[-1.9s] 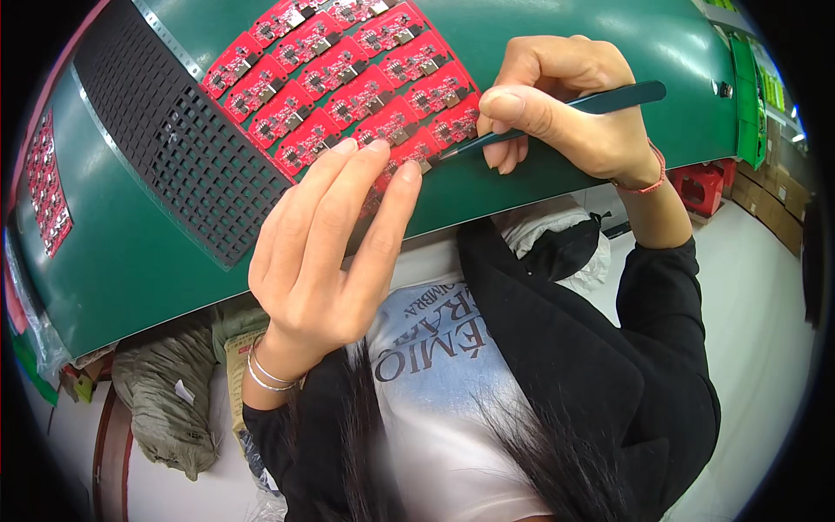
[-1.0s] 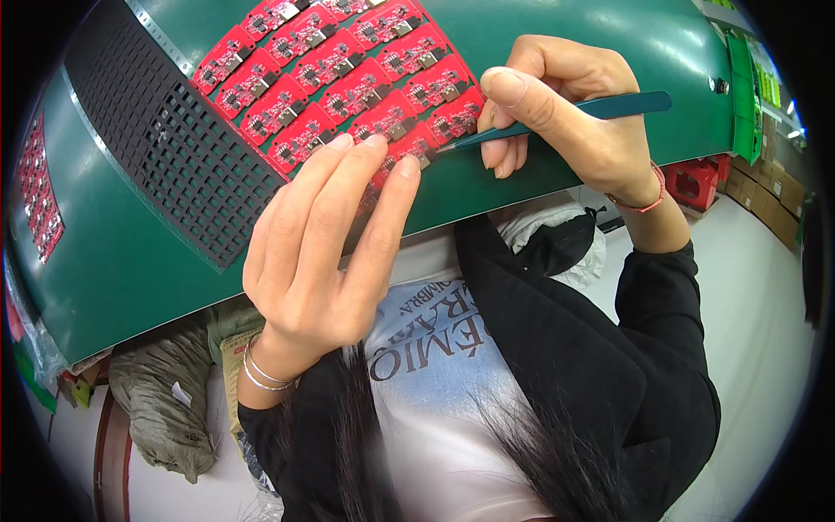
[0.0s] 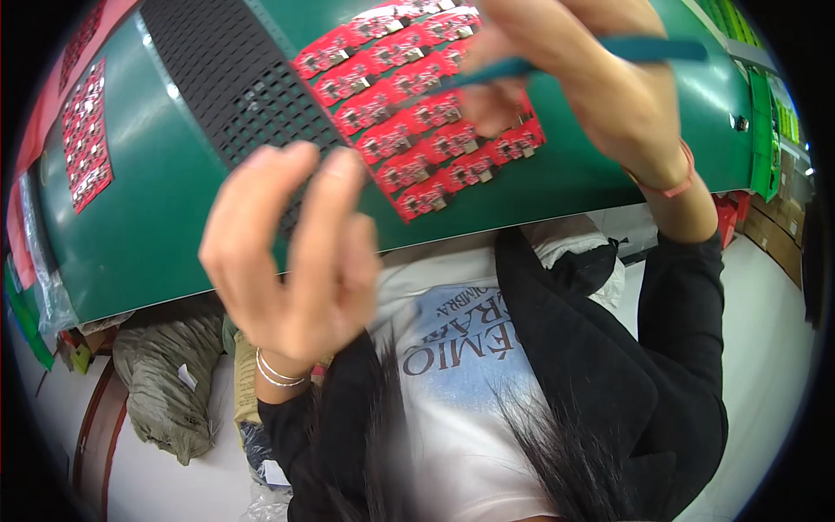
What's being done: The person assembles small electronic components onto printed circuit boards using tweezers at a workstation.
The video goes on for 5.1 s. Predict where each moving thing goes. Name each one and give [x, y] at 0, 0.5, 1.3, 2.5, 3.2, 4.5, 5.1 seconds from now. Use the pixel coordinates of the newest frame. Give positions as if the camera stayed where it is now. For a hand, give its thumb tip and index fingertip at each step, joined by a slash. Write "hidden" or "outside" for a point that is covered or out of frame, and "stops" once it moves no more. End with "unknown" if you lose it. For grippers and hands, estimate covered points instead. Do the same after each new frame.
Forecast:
teal tweezers: [564, 57] [258, 35] [245, 49] [635, 117] hidden [630, 140] [627, 140]
left hand: [336, 202]/[343, 148] [280, 178]/[255, 151] [283, 176]/[254, 152] [496, 177]/[508, 154] [496, 158]/[514, 140] stops
right hand: outside/[495, 65] [171, 66]/[237, 81] [171, 70]/[238, 85] [607, 73]/[608, 110] unknown

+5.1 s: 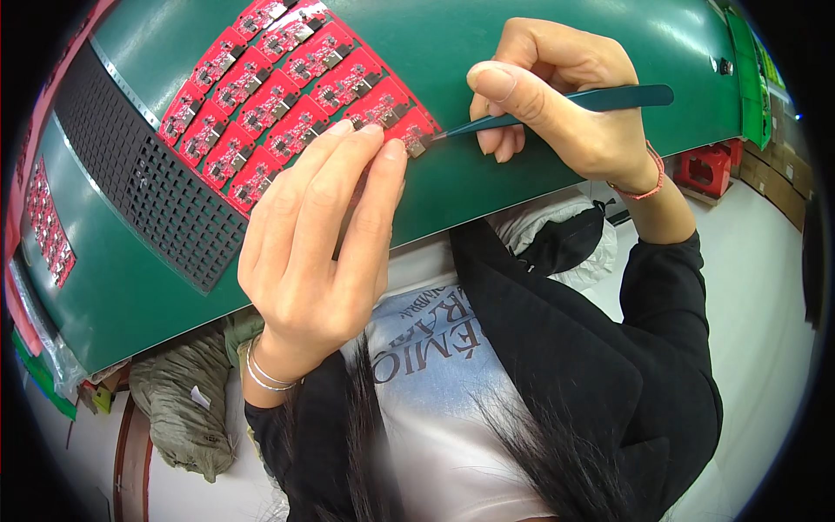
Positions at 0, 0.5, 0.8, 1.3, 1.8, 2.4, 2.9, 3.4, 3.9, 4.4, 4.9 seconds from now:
teal tweezers: [553, 107] [571, 113] [565, 115] [573, 99] [570, 129] [571, 89] [581, 56] [566, 34] [570, 48] [788, 377] [745, 322]
red circuit board panel: [294, 104] [294, 104] [294, 104] [294, 104] [294, 104] [295, 126] [313, 163] [175, 149] [200, 130] [223, 156] [257, 148]
left hand: [372, 173]/[384, 148] [365, 186]/[407, 152] [367, 188]/[418, 152] [354, 191]/[413, 149] [277, 250]/[267, 217] [341, 269]/[271, 218] [312, 304]/[270, 293] [112, 364]/[85, 315] [140, 326]/[111, 315] [122, 350]/[105, 317] [162, 343]/[141, 321]
right hand: [477, 78]/[501, 103] [496, 63]/[510, 93] [477, 75]/[507, 117] [507, 38]/[517, 96] [531, 150]/[517, 140] [569, 28]/[544, 74] outside/[531, 43] outside/[456, 24] outside/[452, 36] unknown

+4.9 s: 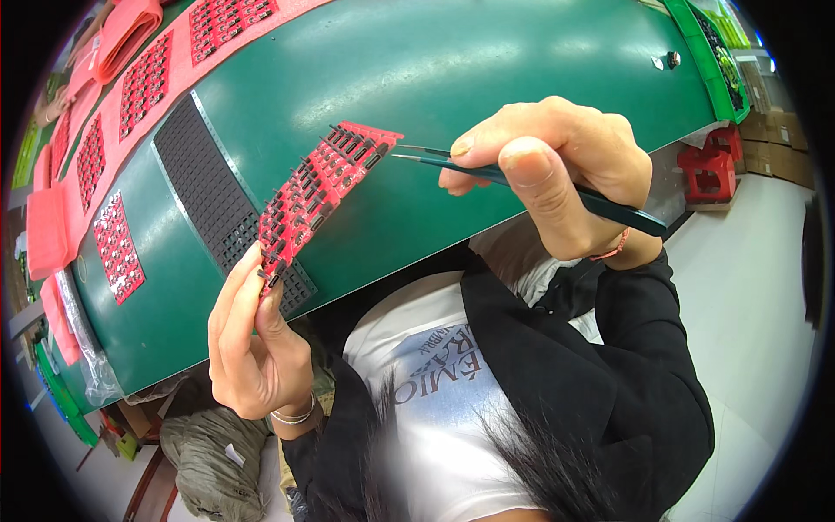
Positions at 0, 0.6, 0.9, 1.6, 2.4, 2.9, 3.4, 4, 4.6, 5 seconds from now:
teal tweezers: [528, 179] [536, 188] [536, 191] [505, 223] [517, 222] [492, 147] [458, 157] [464, 165] [477, 161] [467, 182]
red circuit board panel: [320, 193] [323, 192] [324, 193] [333, 192] [340, 175] [319, 190] [314, 184] [312, 184] [320, 189] [316, 194]
left hand: [255, 283]/[247, 265] [265, 281]/[257, 268] [267, 280]/[258, 267] [285, 278]/[274, 265] [269, 260]/[265, 244] [246, 270]/[238, 259] [239, 271]/[232, 258] [246, 267]/[237, 257] [271, 256]/[239, 238] [269, 259]/[249, 242]
right hand: [493, 162]/[472, 153] [467, 188]/[461, 163] [462, 189]/[466, 171] [462, 240]/[487, 209] [479, 236]/[505, 218] [419, 209]/[401, 146] [387, 195]/[389, 163] [392, 180]/[416, 179] [417, 167]/[440, 169] [415, 180]/[429, 194]

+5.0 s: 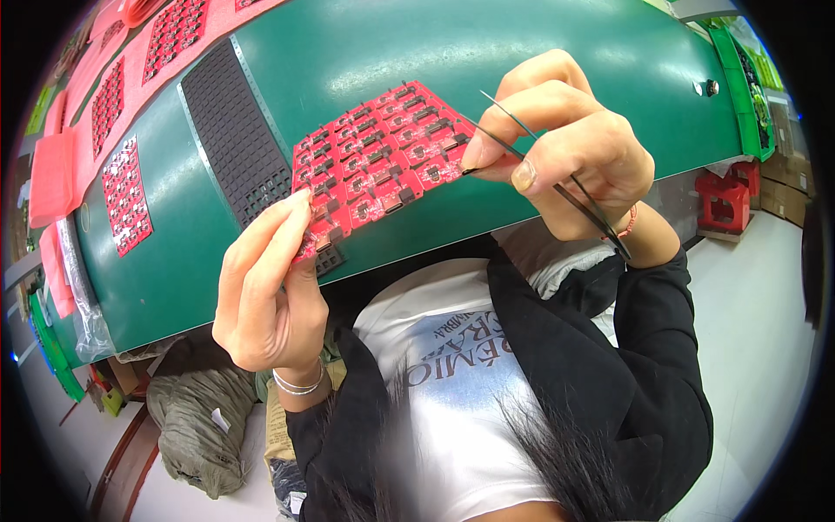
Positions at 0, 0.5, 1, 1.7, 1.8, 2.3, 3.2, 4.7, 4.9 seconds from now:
teal tweezers: [555, 175] [555, 158] [514, 67] [203, 92] [198, 104] [195, 97] [200, 87] [287, 136] [283, 132]
red circuit board panel: [376, 159] [376, 156] [273, 164] [126, 174] [117, 176] [76, 165] [77, 166] [70, 168] [70, 168]
red circuit board panel: [127, 196] [127, 196] [127, 196] [127, 196] [127, 196] [127, 196] [127, 196] [215, 240] [222, 257]
left hand: [311, 223]/[295, 201] [309, 220]/[298, 203] [247, 262]/[233, 262] [104, 216]/[100, 195] [97, 215]/[94, 194] [60, 188]/[61, 177] [77, 203]/[59, 178] [249, 306]/[216, 279] [220, 315]/[210, 300]
right hand: [491, 162]/[529, 180] [489, 157]/[531, 161] [434, 41]/[396, 56] [161, 134]/[150, 119] [163, 138]/[149, 122] [179, 112]/[164, 102] [183, 104]/[169, 97] [270, 148]/[240, 135] [267, 150]/[234, 139]

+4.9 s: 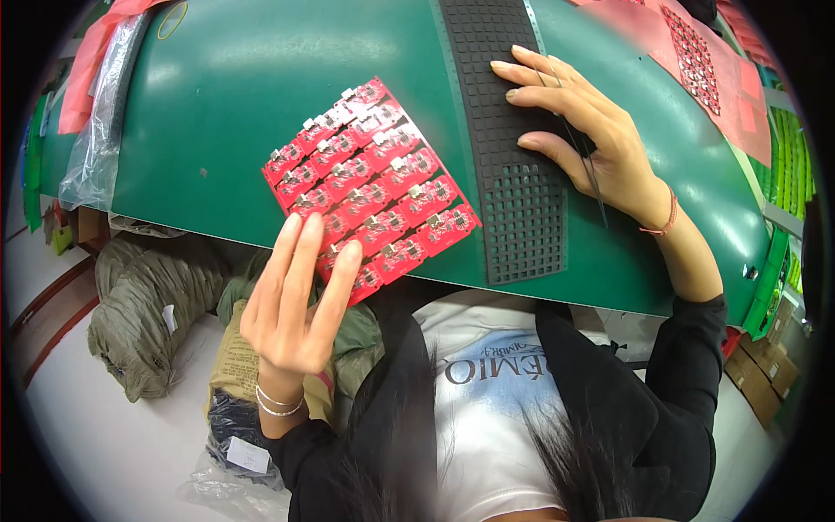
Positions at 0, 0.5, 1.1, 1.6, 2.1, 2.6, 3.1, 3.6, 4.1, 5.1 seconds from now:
teal tweezers: [578, 146] [720, 187] [700, 189] [683, 172] [657, 176] [619, 178] [608, 175] [607, 175] [636, 172] [617, 174]
red circuit board panel: [372, 189] [588, 204] stops
black foam pad sheet: [509, 130] [510, 117] [519, 126] [523, 116] [523, 134] stops
left hand: [337, 259]/[353, 240] [565, 264]/[601, 250] [537, 239]/[548, 215] [527, 208]/[553, 178] [524, 205]/[542, 188] [500, 208]/[513, 194] stops
right hand: [530, 134]/[519, 98] [709, 126]/[669, 91] [679, 144]/[651, 136] [655, 139]/[634, 163] [615, 143]/[607, 164] [565, 150]/[569, 173] [552, 144]/[556, 165] [545, 148]/[552, 166] [595, 131]/[591, 159] [570, 133]/[563, 161]

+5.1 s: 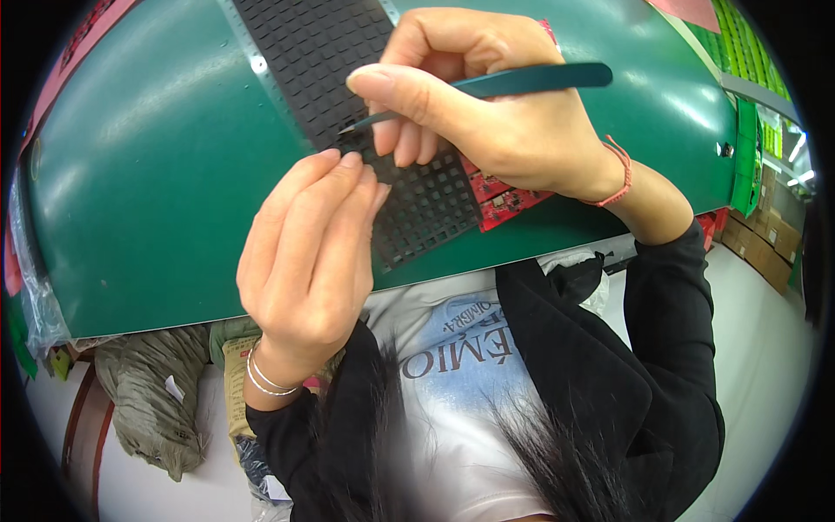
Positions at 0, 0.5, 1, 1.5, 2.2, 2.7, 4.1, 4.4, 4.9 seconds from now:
teal tweezers: [476, 87] [617, 111] [613, 92] [569, 44] [568, 9] [591, 26] [696, 187] [691, 167] [677, 154]
red circuit board panel: [496, 144] [496, 144] [496, 144] [496, 144] [496, 144] [509, 122] [543, 130] [551, 131] [551, 131]
left hand: [362, 192]/[357, 176] [415, 202]/[425, 182] [460, 167]/[465, 136] [396, 206]/[393, 177] [407, 155]/[412, 135] [401, 155]/[413, 135] [554, 207]/[561, 167] [529, 212]/[556, 176] [529, 214]/[550, 178]
right hand: [358, 67]/[383, 108] [598, 67]/[584, 98] [568, 60]/[563, 87] [478, 4]/[510, 65] outside/[506, 10] outside/[536, 20] [721, 178]/[672, 151] [708, 150]/[664, 132] [685, 126]/[646, 121]

